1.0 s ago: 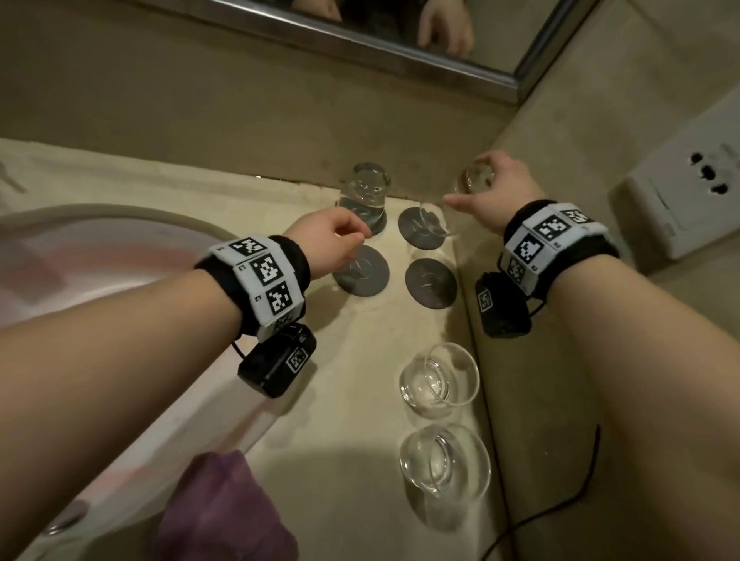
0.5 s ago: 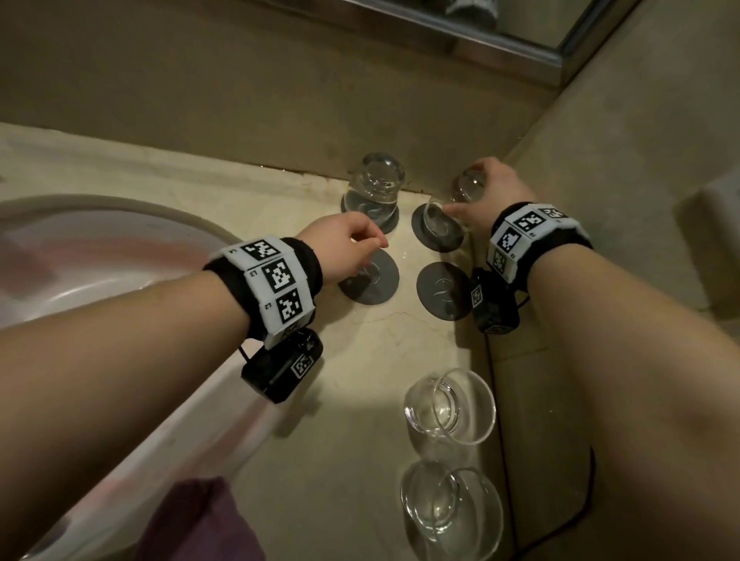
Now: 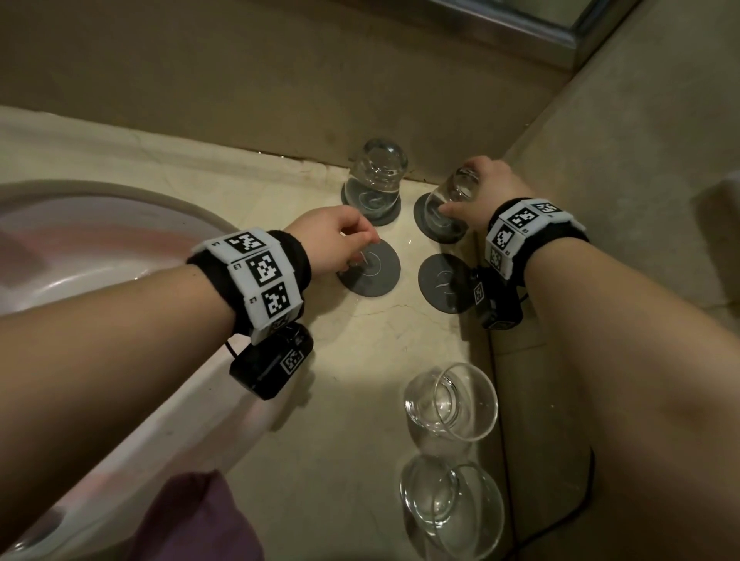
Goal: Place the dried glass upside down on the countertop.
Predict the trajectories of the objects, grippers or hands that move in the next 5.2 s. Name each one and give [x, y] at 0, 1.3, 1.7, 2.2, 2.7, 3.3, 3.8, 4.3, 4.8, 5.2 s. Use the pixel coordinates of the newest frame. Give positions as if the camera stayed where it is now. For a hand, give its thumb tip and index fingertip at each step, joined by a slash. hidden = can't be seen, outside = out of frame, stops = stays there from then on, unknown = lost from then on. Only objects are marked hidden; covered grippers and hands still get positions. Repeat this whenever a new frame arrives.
clear drinking glass: [451, 403] [450, 380] [454, 292] [392, 243] [372, 248] [368, 252] [378, 257] stops
clear drinking glass: [452, 503] [452, 503] [452, 503] [452, 503] [452, 503] [452, 503] [452, 503] [453, 498] [485, 307] [479, 240]
left hand: [373, 230]/[379, 236] [457, 385]/[431, 385] [422, 281]/[423, 300] [346, 283]/[329, 262] [315, 286]/[306, 289] [318, 295]/[316, 299] [431, 464]/[463, 442] [427, 520]/[431, 493] [496, 316]/[459, 328] [477, 260]/[448, 247]
right hand: [441, 206]/[469, 162] [473, 305]/[485, 272] [468, 257]/[446, 276] [388, 261]/[400, 208] [376, 259]/[373, 211] [359, 272]/[366, 201] [430, 263]/[453, 214] [482, 323]/[494, 289] [574, 224]/[523, 264] [521, 187]/[493, 232]

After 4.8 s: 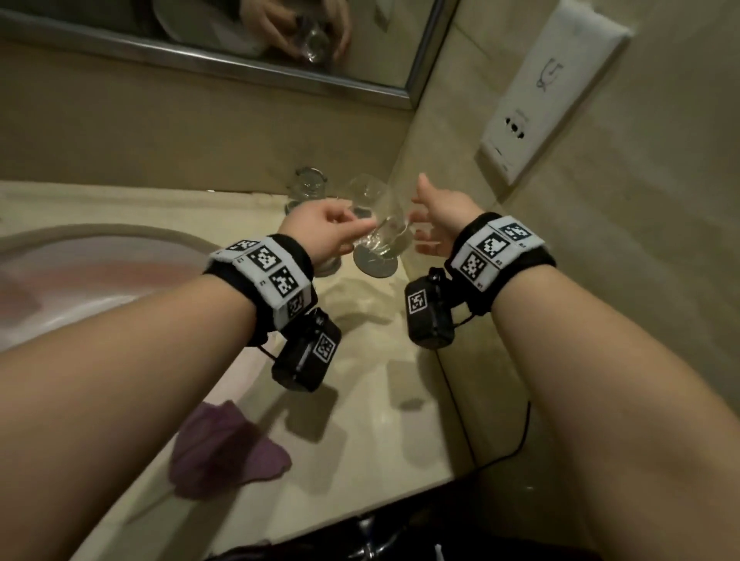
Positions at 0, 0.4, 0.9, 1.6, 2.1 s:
clear drinking glass: [375, 216] [368, 192] [381, 237] [378, 245] [378, 245]
left hand: [380, 218]/[364, 230] [366, 195]/[352, 197] [328, 225]/[328, 229] [303, 232]/[304, 234] [299, 235]/[298, 239]
right hand: [412, 172]/[399, 206] [380, 157]/[378, 191] [371, 233]/[386, 204] [367, 243]/[379, 214] [367, 243]/[380, 216]

